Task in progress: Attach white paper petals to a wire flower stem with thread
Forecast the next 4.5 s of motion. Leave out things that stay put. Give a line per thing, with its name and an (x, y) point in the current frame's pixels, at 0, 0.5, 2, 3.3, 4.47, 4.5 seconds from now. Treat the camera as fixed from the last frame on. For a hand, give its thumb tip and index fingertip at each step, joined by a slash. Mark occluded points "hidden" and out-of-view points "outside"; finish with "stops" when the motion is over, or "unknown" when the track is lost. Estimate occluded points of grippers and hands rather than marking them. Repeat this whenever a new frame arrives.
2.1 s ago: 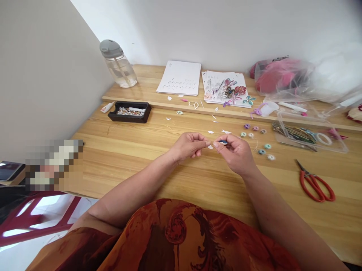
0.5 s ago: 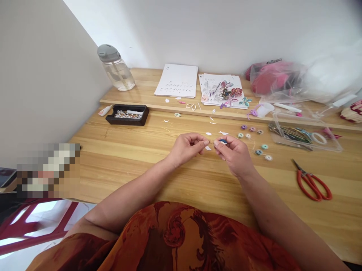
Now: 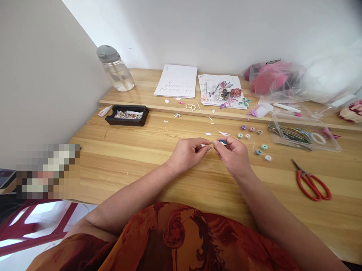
left hand: (210, 147)/(211, 144) (210, 144)/(209, 147) (211, 146)/(206, 148) (207, 142)/(204, 144) (209, 150)/(208, 151) (210, 150)/(208, 152)

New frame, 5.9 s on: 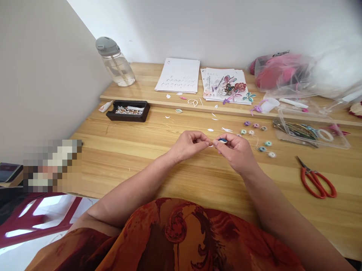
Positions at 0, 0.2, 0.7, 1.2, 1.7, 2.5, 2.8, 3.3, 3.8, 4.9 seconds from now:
blue and white petal on wire stem: (222, 140) (221, 141) (214, 143) (215, 144) (215, 144) (219, 138) (223, 139) (217, 138) (223, 139) (215, 141)
right hand: (212, 142)/(214, 144) (212, 141)/(214, 145) (213, 140)/(215, 150) (212, 145)/(219, 150) (213, 144)/(220, 150) (215, 138)/(215, 136) (214, 140)/(217, 144) (216, 139)/(214, 139) (214, 140)/(215, 143) (217, 139)/(216, 143)

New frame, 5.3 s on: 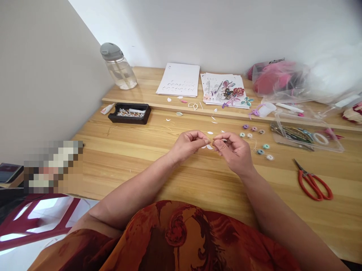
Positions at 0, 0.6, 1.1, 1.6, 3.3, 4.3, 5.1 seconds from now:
red-handled scissors: (311, 181) (311, 181) (311, 181) (311, 181) (312, 185) (237, 182) (223, 171)
left hand: (212, 141)/(207, 143) (212, 142)/(206, 145) (212, 137)/(210, 135) (214, 142)/(209, 144) (211, 141)/(208, 140) (212, 140)/(210, 142) (215, 145)/(213, 145)
right hand: (216, 140)/(215, 142) (215, 141)/(216, 146) (219, 139)/(218, 144) (219, 139)/(212, 141) (301, 174)/(310, 181) (235, 173)/(228, 181) (231, 151)/(216, 166)

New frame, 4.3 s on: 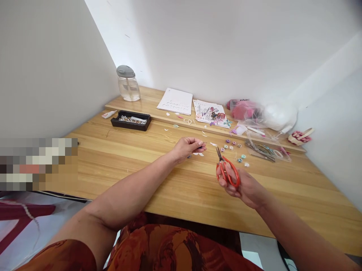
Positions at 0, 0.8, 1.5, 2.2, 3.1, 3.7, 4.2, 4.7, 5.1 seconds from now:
blue and white petal on wire stem: (204, 144) (205, 146) (198, 145) (202, 143) (206, 145) (206, 151) (210, 153) stops
red-handled scissors: (226, 168) (217, 158) (240, 163) (272, 173) (279, 180) stops
left hand: (206, 142)/(204, 145) (209, 145)/(206, 148) (203, 139)/(201, 141) (207, 149)/(205, 141) (211, 148)/(208, 149) (211, 158)/(204, 161) (210, 156)/(205, 158) (210, 154)/(206, 156) (211, 154)/(206, 155)
right hand: (224, 164)/(219, 175) (220, 148)/(209, 163) (234, 165)/(236, 166) (262, 168)/(263, 169) (215, 148)/(214, 149) (208, 152)/(207, 151) (212, 149)/(212, 152) stops

